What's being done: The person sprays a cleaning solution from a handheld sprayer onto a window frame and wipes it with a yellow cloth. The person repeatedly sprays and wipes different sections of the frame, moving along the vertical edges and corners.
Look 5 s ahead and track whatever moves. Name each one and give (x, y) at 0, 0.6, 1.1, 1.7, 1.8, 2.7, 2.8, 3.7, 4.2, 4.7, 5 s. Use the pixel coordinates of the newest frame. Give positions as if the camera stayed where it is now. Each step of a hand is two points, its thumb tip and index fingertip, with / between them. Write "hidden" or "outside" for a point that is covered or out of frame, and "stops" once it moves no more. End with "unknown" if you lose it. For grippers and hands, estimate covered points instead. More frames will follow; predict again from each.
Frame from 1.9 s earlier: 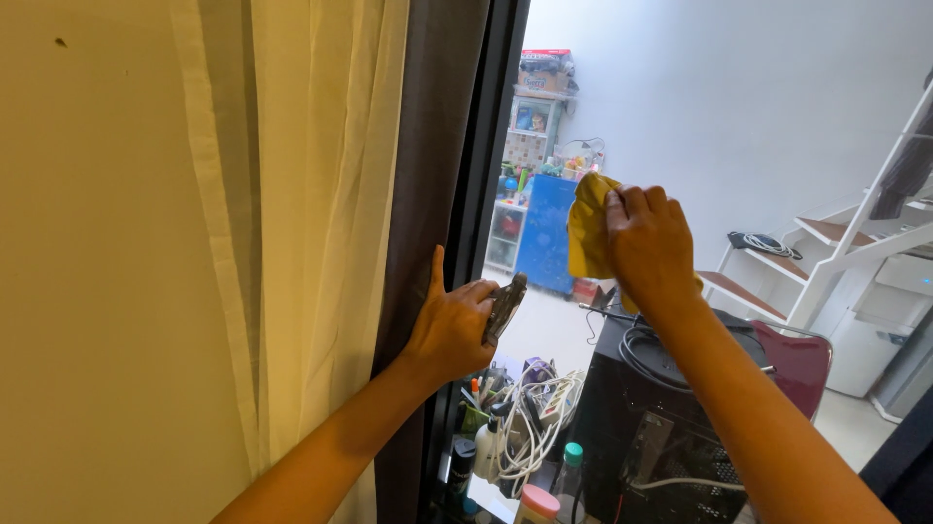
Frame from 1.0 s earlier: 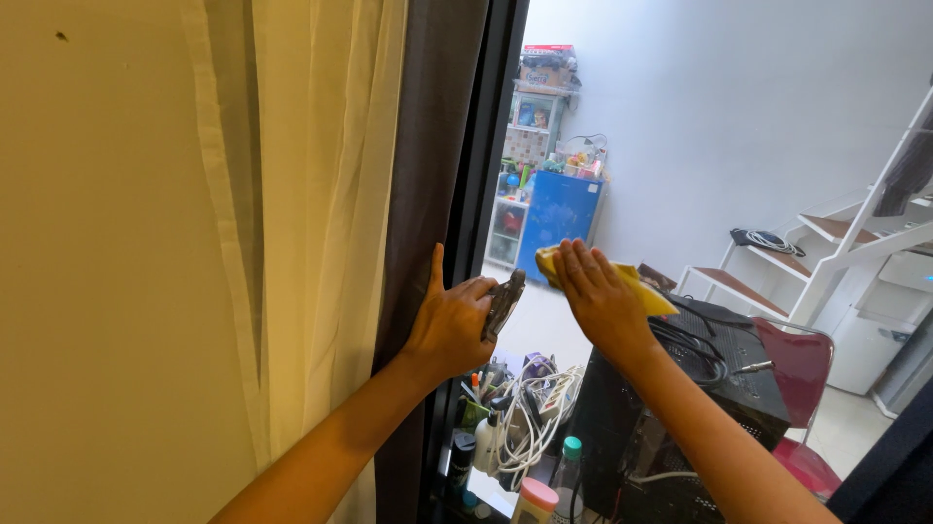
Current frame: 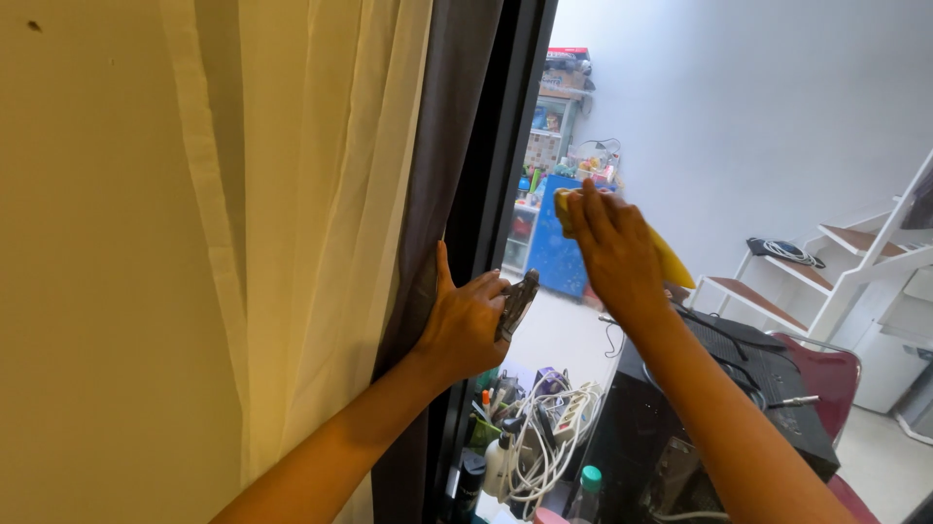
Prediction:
yellow cloth: (641, 245) (585, 240) (594, 318) (721, 371) (783, 389) outside outside (825, 440) outside (901, 411) outside
spray bottle with grey nozzle: (515, 309) (514, 308) (512, 328) (557, 370) (585, 383) (771, 518) (767, 508) (720, 478) (732, 497) (747, 504) (785, 511)
dark brown curtain: (430, 204) (424, 196) (420, 219) (448, 310) (475, 312) stops
left hand: (501, 321)/(505, 308) (499, 318)/(503, 311) (502, 346)/(508, 330) (545, 396)/(545, 377) (575, 416)/(572, 394) outside/(779, 507) outside/(775, 498) (714, 506)/(724, 479) (725, 521)/(741, 492) outside/(754, 499) outside/(795, 505)
right hand: (583, 222)/(570, 198) (530, 235)/(506, 207) (531, 320)/(515, 305) (625, 365)/(609, 340) (676, 373)/(656, 347) outside/(823, 510) (888, 491)/(864, 473) (851, 470)/(825, 428) outside outside outside

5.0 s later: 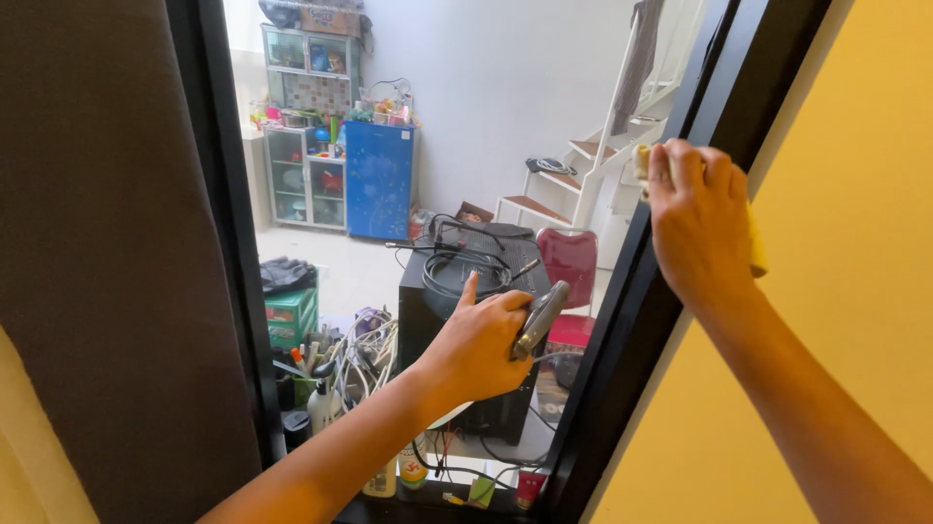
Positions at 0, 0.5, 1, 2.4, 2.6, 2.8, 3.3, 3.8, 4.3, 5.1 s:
yellow cloth: (649, 169) (709, 269) (754, 254) (688, 356) (684, 363) (677, 374) (592, 288) (590, 298) (587, 274) (571, 315)
spray bottle with grey nozzle: (518, 349) (501, 367) (479, 367) (512, 379) (513, 382) (512, 385) (500, 369) (492, 371) (497, 375) (493, 382)
left hand: (521, 360)/(524, 342) (541, 347)/(547, 341) (524, 340)/(512, 350) (554, 369)/(566, 354) (554, 370)/(564, 356) (553, 376)/(564, 358) (547, 360)/(557, 337) (534, 359)/(544, 342) (539, 364)/(547, 345) (524, 361)/(536, 360)
right hand: (667, 181)/(654, 151) (634, 226)/(646, 217) (658, 208)/(645, 180) (602, 325)/(606, 315) (600, 332)/(604, 322) (598, 344)/(599, 330) (613, 307)/(592, 282) (596, 301)/(597, 312) (604, 289)/(589, 264) (598, 347)/(589, 302)

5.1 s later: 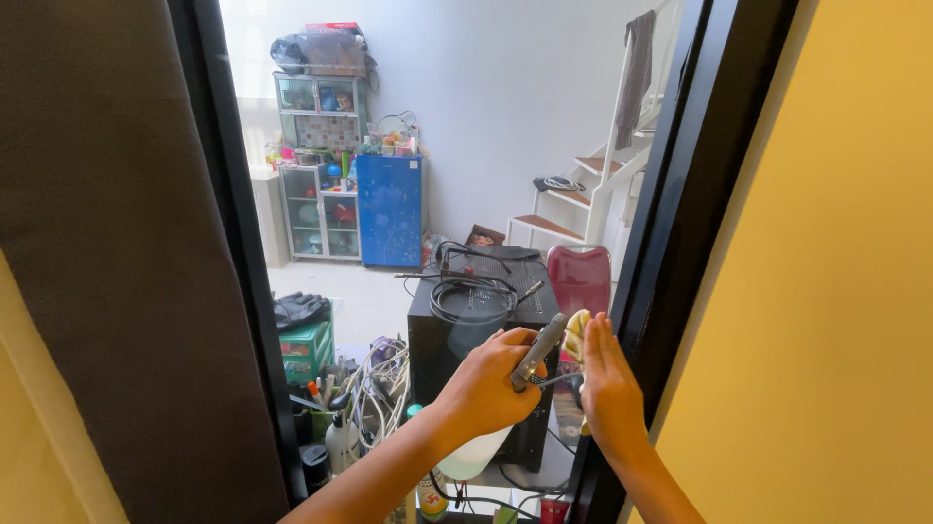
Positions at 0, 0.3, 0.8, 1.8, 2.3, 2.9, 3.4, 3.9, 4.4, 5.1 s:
yellow cloth: (577, 335) (579, 303) (604, 391) (623, 335) (658, 296) (683, 245) (654, 344) (642, 372) (650, 336) (633, 402)
spray bottle with grey nozzle: (499, 408) (495, 409) (493, 425) (495, 422) (559, 417) (563, 419) (572, 425) (563, 438) (552, 432) (552, 433)
left hand: (528, 385)/(541, 384) (521, 387)/(535, 385) (520, 402)/(535, 397) (522, 398)/(534, 396) (579, 394)/(596, 392) (587, 394)/(604, 393) (592, 404)/(611, 401) (588, 414)/(606, 409) (584, 408)/(600, 404) (579, 407)/(596, 404)
right hand: (607, 366)/(593, 322) (607, 337)/(590, 290) (573, 387)/(543, 358) (643, 353)/(653, 320) (669, 305)/(681, 283) (700, 263)/(705, 228) (673, 367)/(672, 332) (664, 396)/(658, 358) (665, 359)/(668, 326) (650, 433)/(647, 386)

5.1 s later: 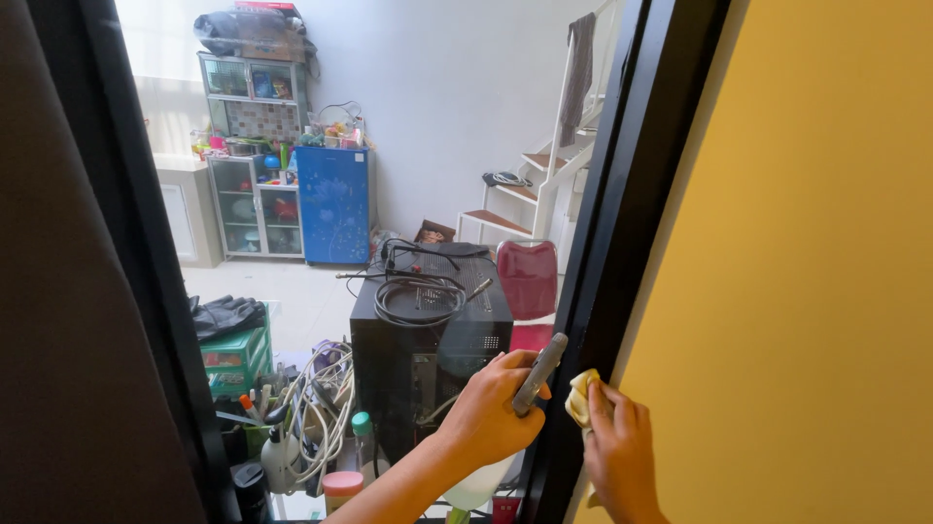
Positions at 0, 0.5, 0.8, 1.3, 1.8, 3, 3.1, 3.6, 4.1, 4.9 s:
yellow cloth: (582, 397) (591, 223) (669, 325) (641, 419) (633, 432) (536, 287) (532, 304) (521, 352) (528, 259) (548, 366)
spray bottle with grey nozzle: (503, 437) (496, 428) (486, 429) (486, 430) (486, 429) (458, 424) (456, 427) (454, 437) (441, 427) (436, 432)
left hand: (529, 408)/(546, 404) (522, 399)/(539, 395) (516, 400)/(529, 398) (516, 400)/(529, 398) (519, 397)/(526, 395) (483, 393)/(495, 392) (483, 396)/(495, 392) (485, 403)/(494, 399) (472, 395)/(480, 391) (461, 397)/(472, 397)
right hand: (597, 427)/(594, 381) (612, 233)/(599, 200) (598, 277)/(580, 255) (569, 377)/(556, 354) (571, 398)/(548, 374) (545, 310)/(552, 273) (539, 326)/(549, 292) (525, 375)/(532, 339) (534, 270)/(543, 236) (493, 345)/(482, 320)

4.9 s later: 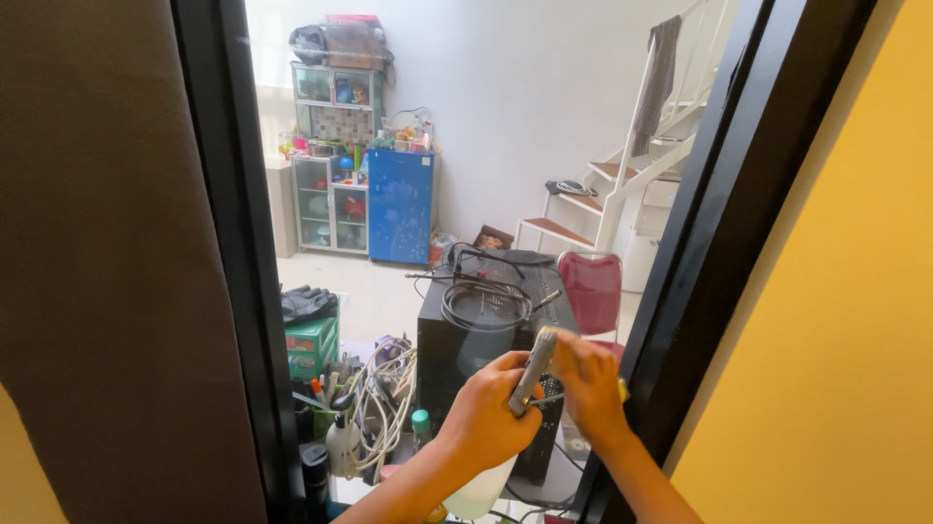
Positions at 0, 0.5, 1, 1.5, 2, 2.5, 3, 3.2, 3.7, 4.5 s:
yellow cloth: (618, 386) (609, 408) (564, 263) (545, 281) (588, 382) (522, 291) (501, 278) (552, 350) (544, 364) (522, 311)
spray bottle with grey nozzle: (500, 440) (497, 442) (484, 428) (468, 424) (459, 431) (446, 429) (429, 427) (421, 428) (406, 434) (380, 428)
left hand: (528, 408)/(538, 409) (529, 410)/(539, 403) (510, 396)/(523, 392) (493, 392)/(504, 387) (485, 399)/(498, 392) (474, 394)/(485, 393) (452, 393)/(463, 391) (443, 395)/(457, 390) (432, 398)/(444, 390) (409, 390)/(417, 384)
right hand: (560, 357)/(550, 331) (540, 401)/(527, 377) (561, 279)/(571, 240) (549, 295)/(545, 262) (518, 364)/(503, 345) (522, 284)/(519, 286) (517, 286)/(503, 257) (489, 324)/(477, 301) (474, 356)/(455, 332) (463, 294)/(441, 269)

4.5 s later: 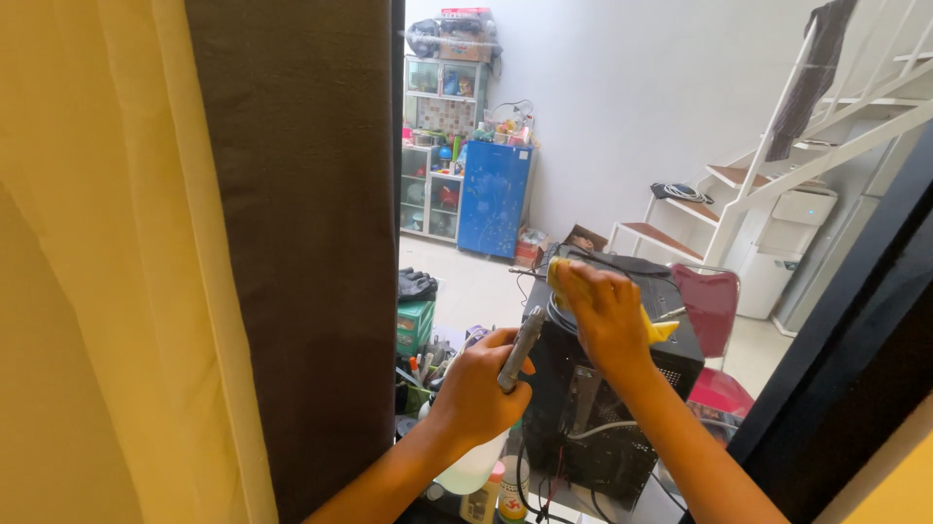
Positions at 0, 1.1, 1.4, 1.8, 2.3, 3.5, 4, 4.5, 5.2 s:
yellow cloth: (646, 322) (643, 301) (612, 287) (577, 327) (581, 342) (539, 353) (556, 286) (545, 288) (529, 293)
spray bottle with grey nozzle: (488, 416) (471, 416) (461, 411) (451, 417) (435, 427) (404, 384) (418, 380) (424, 362) (409, 358)
dark brown curtain: (312, 255) (312, 255) (312, 255) (312, 255) (312, 255) (232, 223) (245, 223) (259, 218) (245, 208)
left hand: (519, 384)/(527, 380) (499, 385)/(508, 381) (487, 379)/(496, 375) (476, 380)/(489, 375) (462, 392)/(475, 387) (398, 395)/(407, 375) (399, 394)/(400, 382) (431, 365)/(419, 361) (408, 361)/(398, 353)
right hand: (578, 294)/(563, 267) (579, 259)/(553, 231) (548, 251)/(531, 217) (501, 314)/(485, 286) (507, 326)/(491, 301) (484, 347)/(446, 321) (501, 251)/(475, 216) (493, 251)/(464, 215) (460, 271)/(439, 258)

